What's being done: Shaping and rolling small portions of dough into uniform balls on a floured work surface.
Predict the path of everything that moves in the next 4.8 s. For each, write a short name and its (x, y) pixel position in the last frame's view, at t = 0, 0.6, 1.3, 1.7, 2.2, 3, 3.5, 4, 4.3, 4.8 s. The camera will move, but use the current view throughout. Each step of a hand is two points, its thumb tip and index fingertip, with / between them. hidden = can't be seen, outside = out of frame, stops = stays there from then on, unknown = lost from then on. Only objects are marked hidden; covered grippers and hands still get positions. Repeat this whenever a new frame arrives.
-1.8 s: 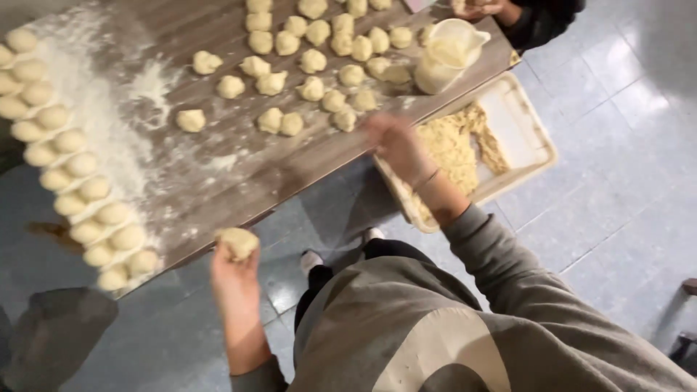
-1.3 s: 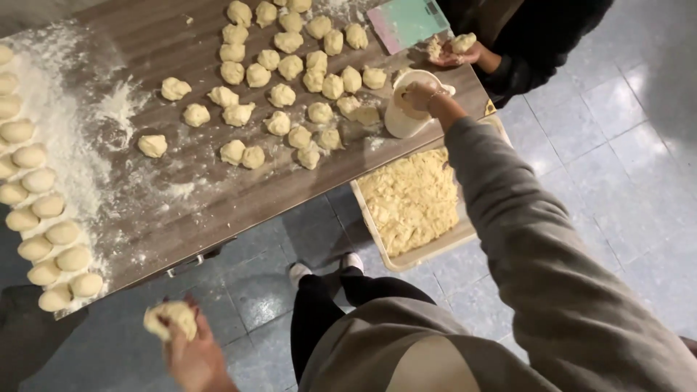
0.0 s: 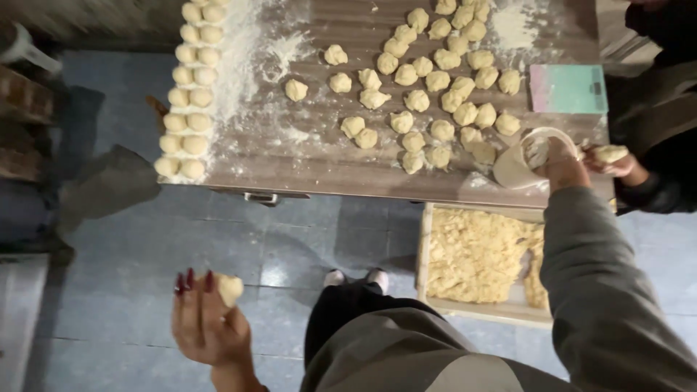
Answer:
dough ball: (227, 289) (171, 287) (169, 313) (177, 312) (174, 309) (195, 294) (192, 293) (176, 284) (183, 288) (201, 283)
dough ball: (295, 89) (295, 89) (295, 89) (295, 89) (295, 89) (295, 89) (334, 116) (370, 141) (383, 143) (383, 143)
left hand: (214, 284)/(207, 281) (170, 294)/(165, 277) (150, 319)/(165, 305) (158, 316)/(172, 303) (158, 313)/(171, 304) (181, 296)/(190, 291) (176, 297)/(187, 290) (160, 285)/(173, 276) (168, 283)/(182, 275) (190, 279)/(203, 271)
right hand: (540, 147)/(543, 137) (469, 85)/(463, 97) (296, 123)/(304, 110) (305, 75)/(325, 84) (331, 72)/(329, 52) (264, 36)/(281, 30) (290, 152)/(290, 127) (362, 148)/(375, 148) (409, 142)/(421, 143) (574, 166)/(575, 163)

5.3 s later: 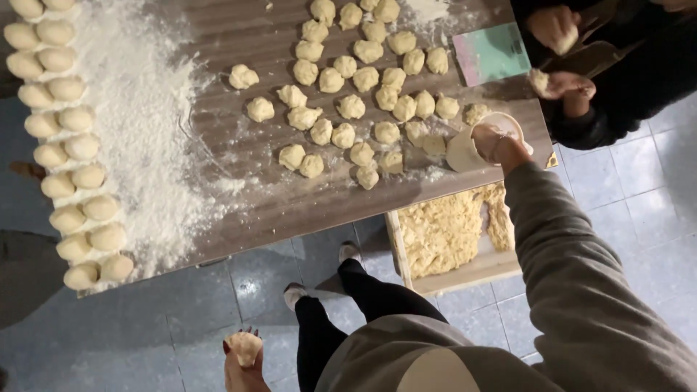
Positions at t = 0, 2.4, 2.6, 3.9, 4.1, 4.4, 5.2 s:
dough ball: (244, 347) (179, 355) (177, 343) (195, 205) (212, 197) (213, 211) (215, 218)
left hand: (223, 350)/(225, 337) (161, 366)/(169, 352) (152, 364)/(169, 339) (181, 195)/(207, 189) (203, 197)/(215, 189) (193, 194)/(215, 187) (209, 211)/(223, 210)

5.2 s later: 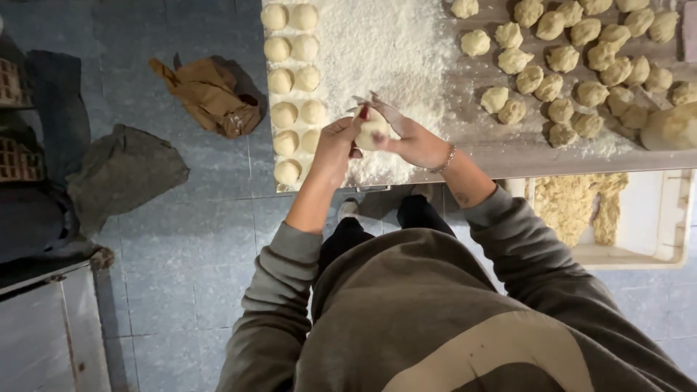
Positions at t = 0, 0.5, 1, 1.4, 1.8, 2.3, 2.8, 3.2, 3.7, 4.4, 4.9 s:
dough ball: (371, 131) (375, 133) (383, 130) (376, 128) (360, 146) (328, 168) (339, 145) (314, 150) (332, 165) (347, 158) (347, 158)
dough ball: (494, 99) (494, 99) (494, 99) (494, 99) (494, 99) (494, 99) (494, 99) (494, 99) (494, 99) (490, 99) (393, 147)
left hand: (362, 122)/(369, 125) (362, 125)/(369, 130) (368, 122)/(376, 127) (359, 120)/(366, 116) (285, 132)/(332, 77) (217, 150)/(282, 74) (274, 122)/(305, 82) (231, 121)/(291, 69) (232, 149)/(267, 120) (274, 141)/(290, 128) (398, 120)/(408, 122)
right hand: (371, 148)/(367, 104) (380, 144)/(368, 108) (382, 152)/(371, 109) (369, 147)/(368, 93) (332, 147)/(328, 115) (307, 179)/(303, 157) (341, 147)/(323, 111) (328, 160)/(317, 138) (348, 174)/(346, 151) (475, 107)/(486, 90) (411, 154)/(417, 101)

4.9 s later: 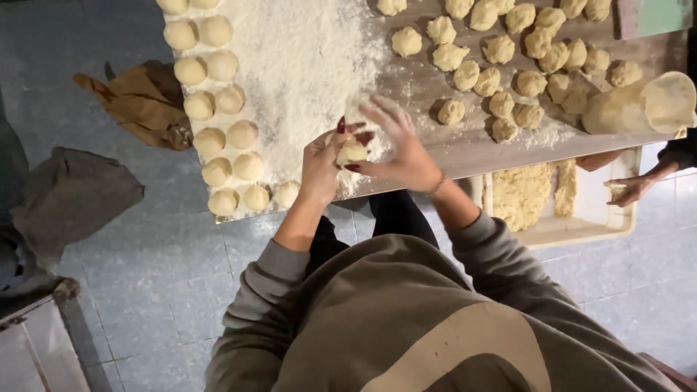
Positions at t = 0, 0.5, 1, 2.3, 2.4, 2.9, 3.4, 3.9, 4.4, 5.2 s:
dough ball: (351, 151) (351, 164) (335, 171) (326, 191) (324, 190) (255, 330) (260, 344) (224, 325) (249, 257) (286, 224)
left hand: (343, 131)/(357, 130) (344, 140)/(359, 145) (330, 156)/(339, 154) (327, 152)/(336, 152) (325, 148)/(334, 148) (192, 222)/(280, 117) (236, 184)/(297, 93) (220, 171)/(289, 126) (236, 163)/(263, 108) (247, 188)/(291, 163)
right hand: (359, 168)/(358, 112) (367, 159)/(350, 126) (357, 161)/(340, 142) (337, 197)/(323, 139) (333, 187)/(327, 134) (302, 224)/(303, 187) (303, 247)/(305, 225) (308, 220)/(306, 193) (306, 188)/(290, 147) (326, 206)/(321, 182)

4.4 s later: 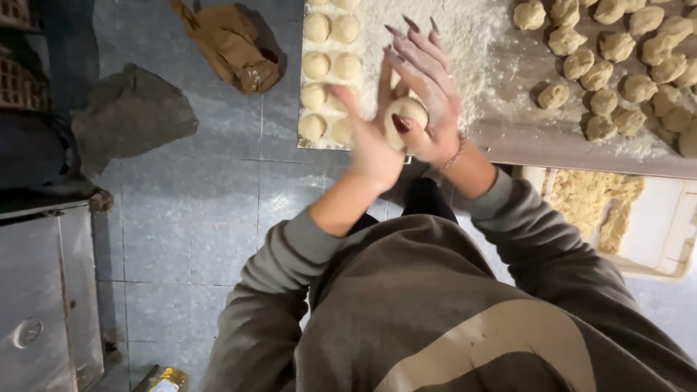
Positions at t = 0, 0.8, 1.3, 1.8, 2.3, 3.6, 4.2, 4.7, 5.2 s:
dough ball: (406, 120) (376, 149) (367, 98) (380, 112) stops
dough ball: (529, 15) (529, 15) (529, 15) (496, 31) (460, 125) (430, 152) (420, 158) (431, 164) (428, 149)
left hand: (324, 89)/(355, 46) (305, 134)/(348, 123) (294, 135)/(311, 123) (329, 118)/(337, 113) (411, 126)/(417, 128) (386, 137)/(398, 137) (397, 145)/(406, 150) (415, 145)/(425, 143) (387, 120)/(360, 103)
right hand: (393, 124)/(389, 78) (381, 167)/(381, 142) (367, 127)/(371, 101) (475, 50)/(489, 38) (422, 139)/(422, 119) (416, 150)/(401, 129) (411, 168)/(405, 134) (423, 165)/(422, 130) (422, 157)/(427, 123)

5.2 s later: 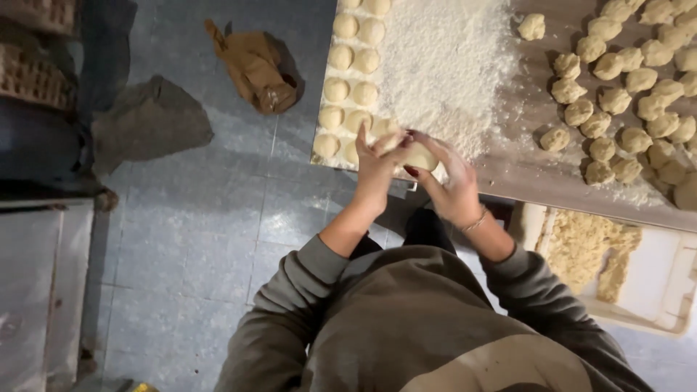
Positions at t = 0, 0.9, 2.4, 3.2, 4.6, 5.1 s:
dough ball: (418, 156) (402, 189) (380, 121) hidden (387, 100) (387, 100)
dough ball: (567, 90) (567, 90) (567, 90) (501, 105) (427, 169) (429, 171)
left hand: (390, 139)/(367, 123) (331, 134)/(393, 91) (276, 191)/(300, 180) (367, 156)/(383, 156) (417, 162)/(431, 168) (419, 166)/(429, 167)
right hand: (420, 174)/(426, 142) (371, 210)/(371, 177) (373, 136)/(386, 112) (494, 121)/(496, 115) (436, 184)/(427, 158) (429, 186)/(424, 149)

